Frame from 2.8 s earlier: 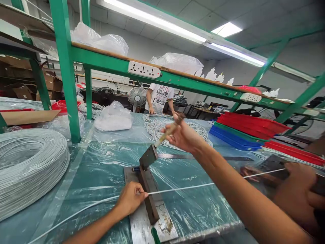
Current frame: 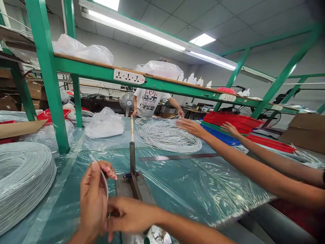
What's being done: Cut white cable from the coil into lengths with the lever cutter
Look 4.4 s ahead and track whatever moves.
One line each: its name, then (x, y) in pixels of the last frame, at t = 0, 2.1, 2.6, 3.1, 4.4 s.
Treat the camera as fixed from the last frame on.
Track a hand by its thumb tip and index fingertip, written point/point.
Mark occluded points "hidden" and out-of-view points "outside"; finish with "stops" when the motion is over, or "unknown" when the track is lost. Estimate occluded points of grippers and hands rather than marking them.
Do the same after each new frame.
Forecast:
cutter lever with brass handle: (132, 136) (132, 136) (132, 136) (132, 136) (171, 195)
white cable strand: (103, 178) (138, 198) (108, 221) hidden (131, 198)
right hand: (100, 236)/(94, 233) (161, 185)/(156, 195) (75, 227)/outside (122, 169)/(118, 178) (172, 192)/(163, 179)

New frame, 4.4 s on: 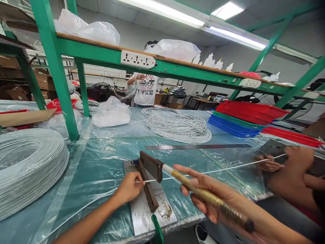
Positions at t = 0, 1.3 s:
cutter lever with brass handle: (184, 180) (185, 194)
white cable strand: (140, 182) (133, 176)
left hand: (144, 182)/(142, 186) (145, 172)/(138, 178)
right hand: (186, 178)/(174, 166) (198, 191)/(177, 183)

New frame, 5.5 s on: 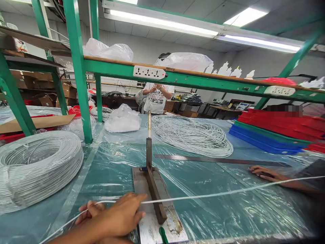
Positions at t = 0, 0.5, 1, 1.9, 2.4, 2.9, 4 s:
cutter lever with brass handle: (149, 132) (149, 132) (150, 130) hidden hidden (189, 198) (150, 131)
white cable strand: (135, 202) (142, 194) (145, 190) (148, 188) (148, 189) (135, 178) (119, 161)
left hand: (143, 211)/(148, 197) (147, 194)/(150, 194) (153, 189)/(145, 193) (153, 187)/(145, 191) (153, 188)/(145, 191) (144, 176)/(139, 182) (123, 158)/(127, 176)

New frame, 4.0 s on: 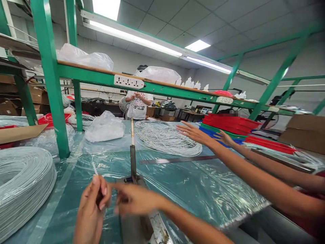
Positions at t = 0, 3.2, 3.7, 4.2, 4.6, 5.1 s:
cutter lever with brass handle: (133, 138) (133, 138) (133, 138) (133, 138) (133, 138) (151, 143)
white cable strand: (97, 180) (107, 226) (120, 217) (131, 206) (134, 206) (134, 202)
right hand: (115, 207)/(106, 191) (83, 212)/(70, 239) (66, 222)/outside (135, 159)/(132, 163) (133, 125)/(130, 131) (158, 130)/(147, 139)

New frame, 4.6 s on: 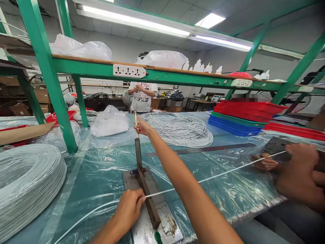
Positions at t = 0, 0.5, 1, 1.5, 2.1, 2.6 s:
cutter lever with brass handle: (137, 131) (155, 135) (180, 213) (181, 222) stops
left hand: (142, 196)/(146, 203) (147, 190)/(141, 198) stops
right hand: (136, 117)/(133, 124) (163, 121)/(151, 132) (186, 235)/(176, 214) outside/(174, 230) (179, 243)/(179, 238) outside

